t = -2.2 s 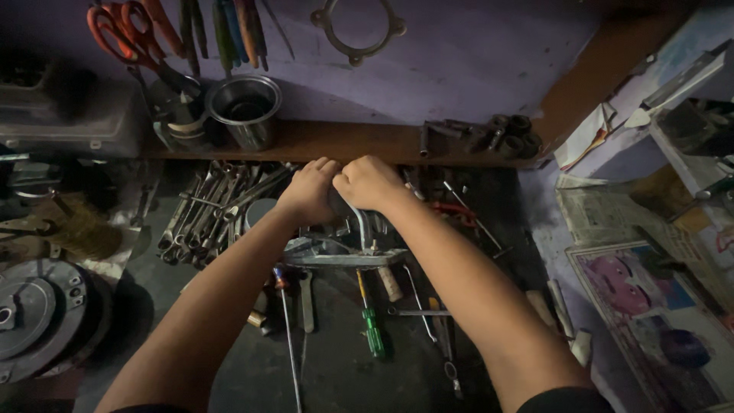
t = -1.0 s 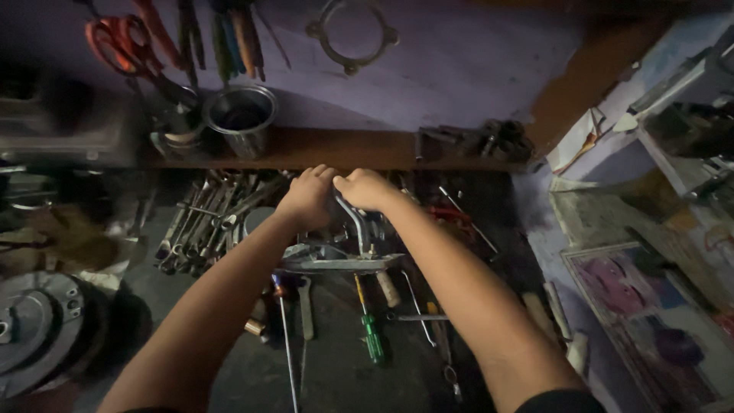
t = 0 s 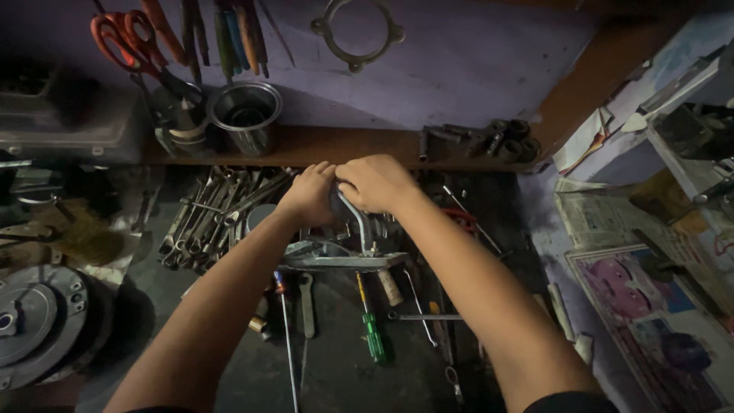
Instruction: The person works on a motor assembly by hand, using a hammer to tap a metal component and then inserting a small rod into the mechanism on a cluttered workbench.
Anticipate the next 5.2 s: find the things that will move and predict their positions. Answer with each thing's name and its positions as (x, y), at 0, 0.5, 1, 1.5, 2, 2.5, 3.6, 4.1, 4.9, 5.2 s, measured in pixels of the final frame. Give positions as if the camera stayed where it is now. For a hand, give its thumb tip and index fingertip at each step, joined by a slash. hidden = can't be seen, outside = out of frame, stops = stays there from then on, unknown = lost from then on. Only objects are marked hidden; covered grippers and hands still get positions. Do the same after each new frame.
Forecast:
right hand: (340, 187)/(348, 182) (336, 184)/(352, 192) (339, 188)/(358, 194) (340, 182)/(350, 198) (342, 189)/(353, 187) (343, 183)/(352, 191) (338, 189)/(340, 205) (395, 190)/(386, 201) (389, 241)/(386, 220) (365, 223)/(372, 193)

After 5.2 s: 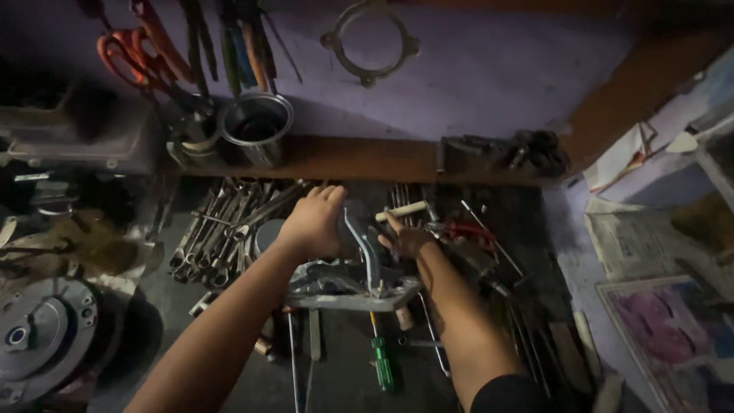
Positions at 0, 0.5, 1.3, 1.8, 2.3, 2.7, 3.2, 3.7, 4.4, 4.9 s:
hammer with pale wooden handle: (405, 210) (417, 215) (376, 225) (401, 204) (358, 200) (352, 202) (352, 198) (355, 202) (430, 283) (440, 290)
left hand: (347, 247)/(342, 197) (349, 262)/(340, 195) (342, 260)/(345, 197) (341, 257)/(343, 199) (351, 244)/(338, 198) (353, 237)/(339, 200) (356, 248)/(337, 204) (358, 254)/(348, 199) (352, 258)/(347, 202) (356, 262)/(349, 202)
right hand: (380, 240)/(388, 209) (395, 229)/(400, 218) (390, 229)/(398, 253) (402, 218)/(402, 232) (351, 229)/(365, 236) (347, 232)/(360, 233) (347, 232)/(360, 233) (354, 221)/(359, 229) (439, 295)/(445, 284) (419, 300)/(421, 279)

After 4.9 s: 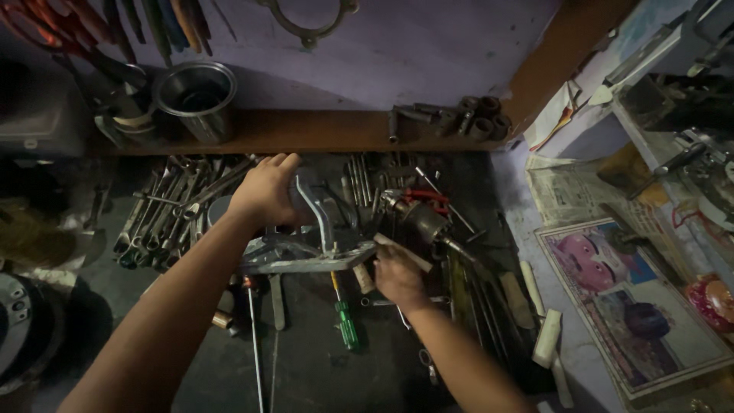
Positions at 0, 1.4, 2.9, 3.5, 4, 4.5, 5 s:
left hand: (311, 224)/(299, 165) (311, 225)/(298, 164) (315, 221)/(291, 156) (311, 209)/(293, 163) (312, 211)/(293, 163) (317, 213)/(296, 164) (316, 216)/(298, 169)
right hand: (377, 260)/(378, 239) (379, 245)/(379, 247) (332, 160)/(335, 164) (314, 176)/(321, 176) (335, 159)/(343, 161) (337, 161)/(344, 160) (322, 156)/(323, 152)

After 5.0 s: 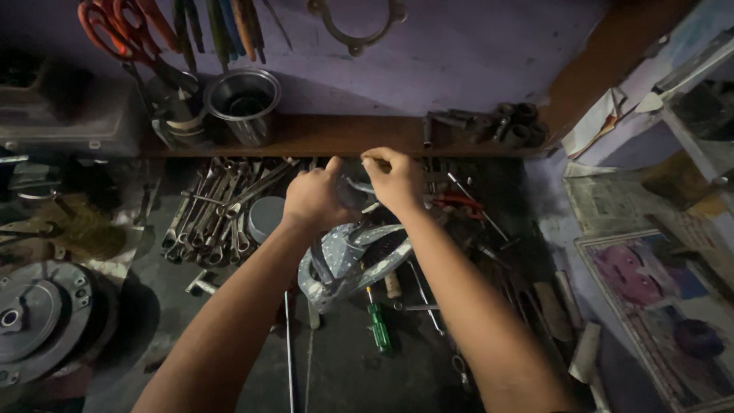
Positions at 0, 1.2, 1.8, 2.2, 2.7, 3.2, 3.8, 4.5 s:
grey metal motor assembly with curved lever: (347, 244) (331, 248) (330, 249) (328, 247) (327, 245) (330, 243) stops
small metal rod: (369, 159) (349, 190) (351, 183) (346, 188) hidden hidden hidden (344, 174)
left hand: (355, 216)/(339, 170) (329, 231)/(331, 173) (334, 232)/(336, 176) (333, 228)/(330, 173) (328, 223)/(329, 166) (330, 221)/(327, 176) (335, 207)/(331, 170) (333, 213)/(330, 173)
right hand: (365, 158)/(365, 154) (354, 196)/(350, 186) (353, 177)/(355, 184) (350, 184)/(351, 184) (350, 186)/(352, 186) (351, 182)/(351, 179) (352, 183)/(352, 181) (348, 178)/(347, 171)

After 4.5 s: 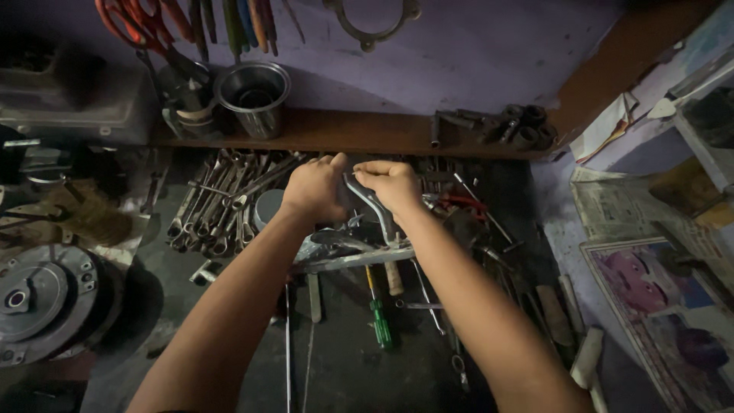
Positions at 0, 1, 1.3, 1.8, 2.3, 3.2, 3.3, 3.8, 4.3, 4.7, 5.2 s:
dark metal pliers: hidden hidden hidden hidden hidden hidden hidden hidden hidden (514, 206) (534, 197)
right hand: (358, 174)/(357, 167) (360, 173)/(358, 167) (368, 163)/(368, 164) (419, 245)/(422, 243) (413, 278)/(408, 271) (414, 275)/(409, 266) (416, 272)/(414, 260) (496, 201)/(495, 194) (481, 203)/(488, 201) (506, 197)/(508, 196) (542, 157)/(545, 150)

